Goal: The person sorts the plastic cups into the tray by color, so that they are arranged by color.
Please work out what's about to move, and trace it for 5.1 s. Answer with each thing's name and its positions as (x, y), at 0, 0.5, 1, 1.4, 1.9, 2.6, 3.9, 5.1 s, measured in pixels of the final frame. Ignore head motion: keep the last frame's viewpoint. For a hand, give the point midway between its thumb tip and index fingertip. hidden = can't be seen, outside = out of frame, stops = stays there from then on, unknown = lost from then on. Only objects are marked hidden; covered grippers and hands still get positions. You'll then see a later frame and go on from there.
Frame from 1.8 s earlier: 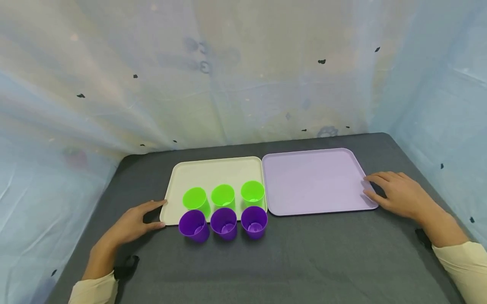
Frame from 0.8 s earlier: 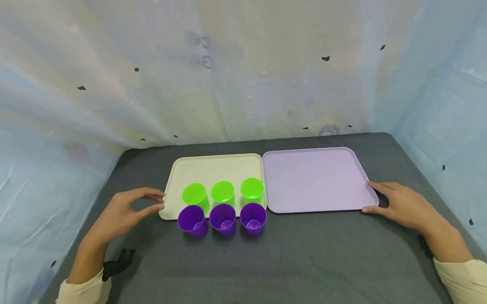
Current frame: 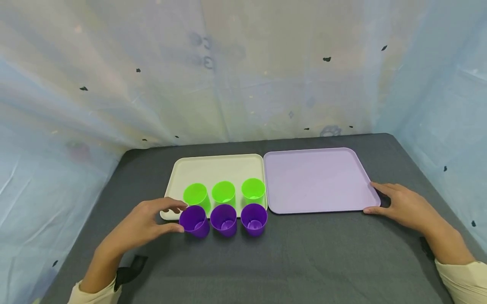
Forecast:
purple plastic cup: (194, 221) (195, 222) (194, 224) (195, 225) (195, 225) (193, 225) (189, 225) (177, 202)
left hand: (182, 221) (186, 225) (189, 227) (188, 227) (185, 231) (183, 227) (185, 226) (175, 204)

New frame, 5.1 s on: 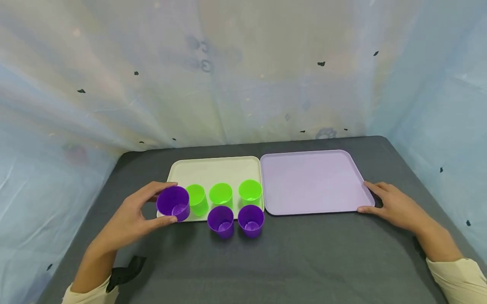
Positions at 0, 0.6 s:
purple plastic cup: (174, 203) (184, 201)

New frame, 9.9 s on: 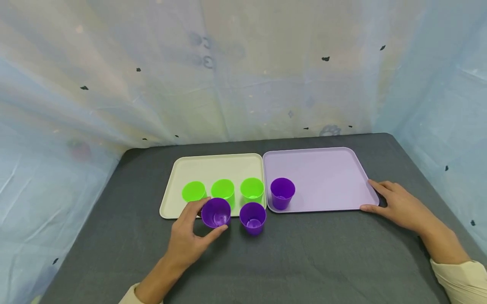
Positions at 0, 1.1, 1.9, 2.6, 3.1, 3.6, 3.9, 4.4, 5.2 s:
purple plastic cup: (216, 214) (234, 206) (235, 199) (257, 188) (279, 182) (291, 181) (296, 182) (312, 181) (324, 183)
left hand: (215, 213) (233, 206) (234, 199) (259, 190) (279, 184) (291, 183) (297, 185) (312, 183) (324, 184)

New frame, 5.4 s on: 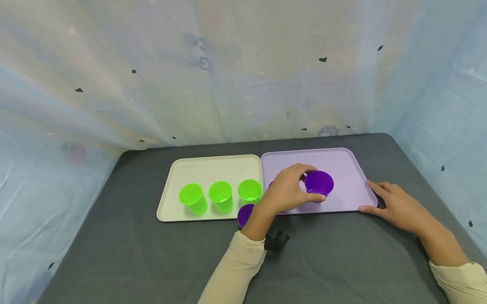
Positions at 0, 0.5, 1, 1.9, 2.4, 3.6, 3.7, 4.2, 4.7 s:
left hand: (319, 186) (313, 189) (315, 190) (301, 190) (259, 204) (247, 223) stops

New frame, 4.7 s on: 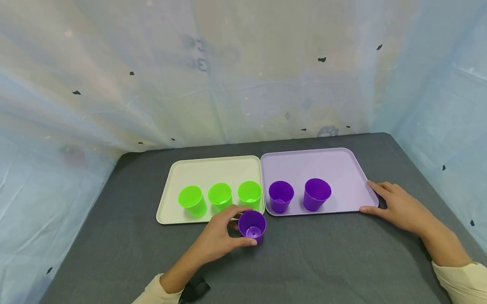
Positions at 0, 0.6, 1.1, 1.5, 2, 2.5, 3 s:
purple plastic cup: (252, 226) (251, 217) (265, 208) (282, 197) (304, 185) (327, 179) (346, 175)
left hand: (252, 226) (254, 219) (267, 211) (285, 199) (306, 186) (329, 180) (347, 175)

